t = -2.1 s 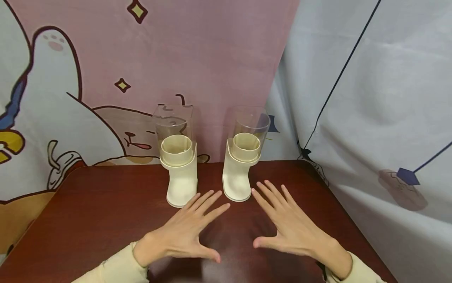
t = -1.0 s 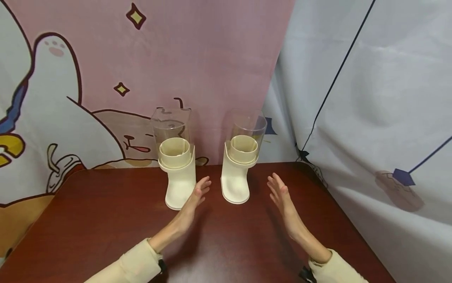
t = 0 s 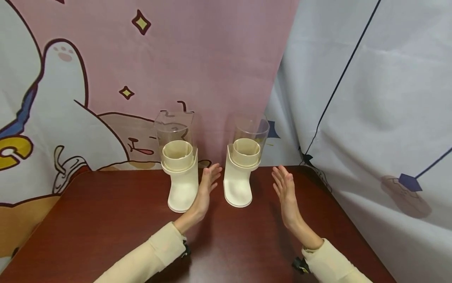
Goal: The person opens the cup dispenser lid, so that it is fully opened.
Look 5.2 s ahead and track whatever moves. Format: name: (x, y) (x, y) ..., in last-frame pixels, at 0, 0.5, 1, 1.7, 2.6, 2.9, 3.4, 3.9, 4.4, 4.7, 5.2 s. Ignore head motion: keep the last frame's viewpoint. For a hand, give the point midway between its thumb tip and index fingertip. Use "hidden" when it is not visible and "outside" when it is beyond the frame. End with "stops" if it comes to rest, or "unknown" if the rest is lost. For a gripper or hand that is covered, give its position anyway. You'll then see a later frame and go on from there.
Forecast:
cream cup dispenser base: (241, 171) (241, 171) (241, 171) (243, 170) (243, 172) (245, 172) (250, 172) (253, 172) (251, 174) (250, 177) (247, 180)
clear plastic dispenser lid: (249, 136) (249, 136) (249, 136) (251, 136) (253, 139) (254, 139) (260, 138) (259, 137) (258, 139) (257, 141) (255, 145)
left hand: (216, 167) (221, 147) (223, 135) (233, 141) (227, 149) (230, 138) (242, 146) (252, 160) (251, 165) (249, 167) (246, 172)
right hand: (288, 170) (283, 156) (277, 145) (274, 139) (287, 141) (284, 148) (278, 142) (283, 118) (278, 123) (278, 125) (277, 130)

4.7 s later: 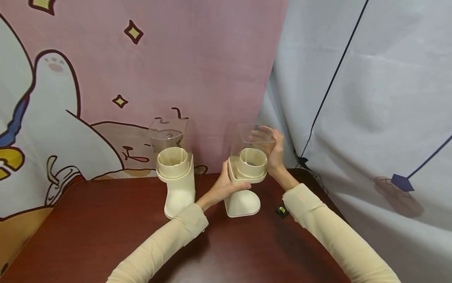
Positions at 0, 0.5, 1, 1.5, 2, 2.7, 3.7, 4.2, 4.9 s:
cream cup dispenser base: (246, 180) (244, 184) (240, 192) (237, 201) (234, 207) (232, 215) stops
clear plastic dispenser lid: (253, 145) (250, 148) (247, 156) (244, 163) (241, 168) (238, 176) stops
left hand: (245, 171) (243, 175) (238, 184) (236, 192) (232, 199) (229, 207) stops
right hand: (272, 128) (271, 133) (267, 139) (265, 147) (262, 152) (261, 161) (251, 167) (252, 164) (255, 170)

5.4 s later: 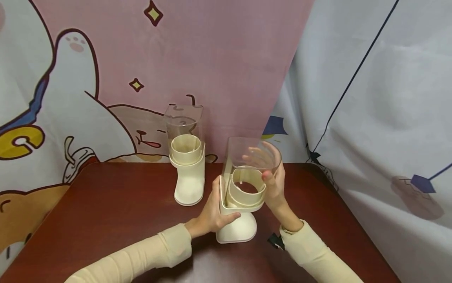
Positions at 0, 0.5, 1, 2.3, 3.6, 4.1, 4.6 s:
clear plastic dispenser lid: (251, 164) (251, 164) (253, 163) (253, 162) (299, 132) (315, 131) (309, 147)
right hand: (269, 157) (270, 161) (268, 160) (268, 158) (329, 120) (334, 118) (325, 137)

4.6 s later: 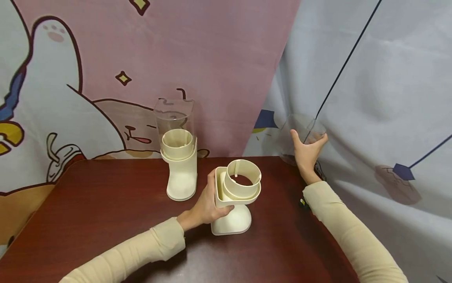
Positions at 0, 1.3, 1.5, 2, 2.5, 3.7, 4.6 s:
clear plastic dispenser lid: (300, 140) (288, 160) (289, 160) (289, 162) (297, 161) stops
right hand: (315, 131) (303, 153) (303, 155) (301, 161) (301, 175) (267, 172) (249, 162)

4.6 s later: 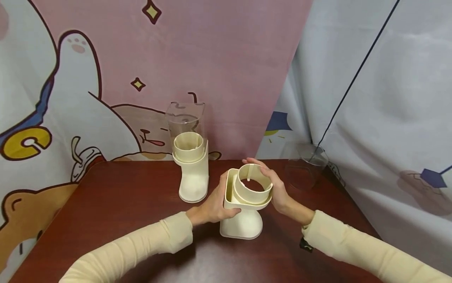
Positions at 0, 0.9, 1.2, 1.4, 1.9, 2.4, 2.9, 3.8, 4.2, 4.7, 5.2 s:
cream cup dispenser base: (246, 200) (247, 203) (249, 204) (252, 205) (258, 209) (257, 211) (262, 202) (273, 159) stops
left hand: (242, 191) (225, 185) (232, 182) (236, 183) (244, 177) (250, 173) (257, 165) (270, 129) (270, 127) (271, 127) (257, 133)
right hand: (259, 165) (258, 154) (249, 163) (250, 166) (264, 170) (275, 172) (283, 166) (291, 133) (291, 130) (291, 130) (301, 129)

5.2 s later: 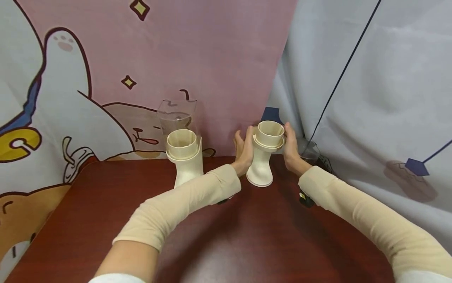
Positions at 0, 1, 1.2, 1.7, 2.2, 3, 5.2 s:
left hand: (249, 129) (225, 178) (215, 183) (171, 175) (155, 161) (165, 134) (177, 142)
right hand: (292, 124) (289, 155) (281, 157) (252, 145) (234, 135) (202, 134) (220, 129)

